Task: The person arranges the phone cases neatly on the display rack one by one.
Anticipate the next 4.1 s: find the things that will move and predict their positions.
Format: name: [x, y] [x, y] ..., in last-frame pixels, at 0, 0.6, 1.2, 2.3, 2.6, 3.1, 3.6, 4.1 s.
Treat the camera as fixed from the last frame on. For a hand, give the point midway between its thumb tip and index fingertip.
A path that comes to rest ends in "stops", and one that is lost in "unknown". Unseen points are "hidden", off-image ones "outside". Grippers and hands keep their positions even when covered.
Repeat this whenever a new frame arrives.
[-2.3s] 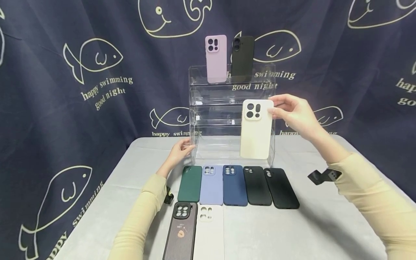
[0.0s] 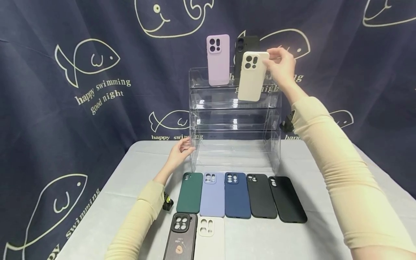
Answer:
right hand: [270, 55] [267, 62] [269, 78] [264, 122] [260, 136] [247, 158] [233, 186] [224, 213]

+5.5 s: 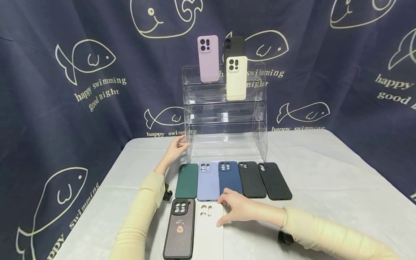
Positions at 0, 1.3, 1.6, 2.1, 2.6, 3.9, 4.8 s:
white phone case: [209, 231] [222, 199] [224, 190] [227, 167] [226, 148] [217, 97] [208, 73]
right hand: [222, 217] [231, 175] [232, 166] [237, 144] [238, 125] [231, 76] [221, 53]

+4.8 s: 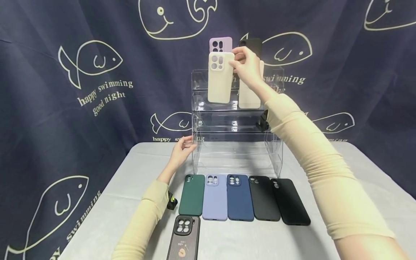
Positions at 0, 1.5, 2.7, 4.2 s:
right hand: [235, 56] [255, 71] [288, 120] [286, 154]

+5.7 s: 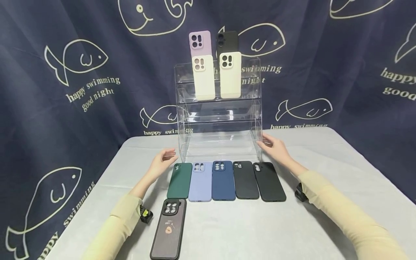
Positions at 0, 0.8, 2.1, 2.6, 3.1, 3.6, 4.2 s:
dark translucent phone case with cartoon print: [169, 228] [169, 228] [169, 232] [171, 218] [177, 200] [187, 180] [200, 157]
left hand: [179, 154] [173, 186] [172, 210] [174, 194] [180, 175] [187, 157] [199, 135]

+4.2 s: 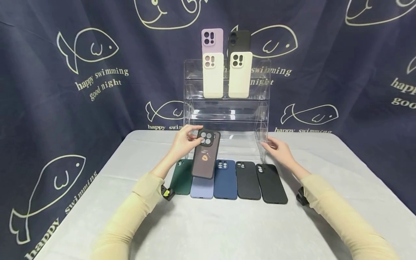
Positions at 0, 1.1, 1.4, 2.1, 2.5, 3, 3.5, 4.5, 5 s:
dark translucent phone case with cartoon print: [206, 155] [226, 114] [230, 102] [239, 93] [240, 98] stops
left hand: [206, 133] [221, 94] [225, 83] [236, 75] [237, 81] [230, 86] [219, 95] [191, 125] [183, 137]

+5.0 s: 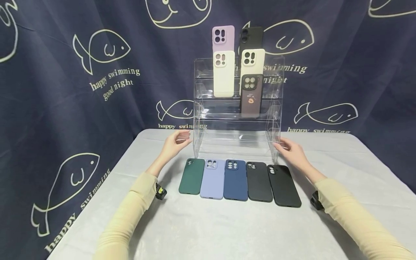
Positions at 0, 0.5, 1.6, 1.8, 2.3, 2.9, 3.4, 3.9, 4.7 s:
dark green phone case: [192, 176] [192, 176] [192, 176] [192, 176] [190, 179] [189, 175] [189, 171] [190, 166] [195, 151]
left hand: [193, 136] [190, 146] [193, 161] [192, 163] [191, 165] [189, 158] [188, 153] [186, 147] [189, 135]

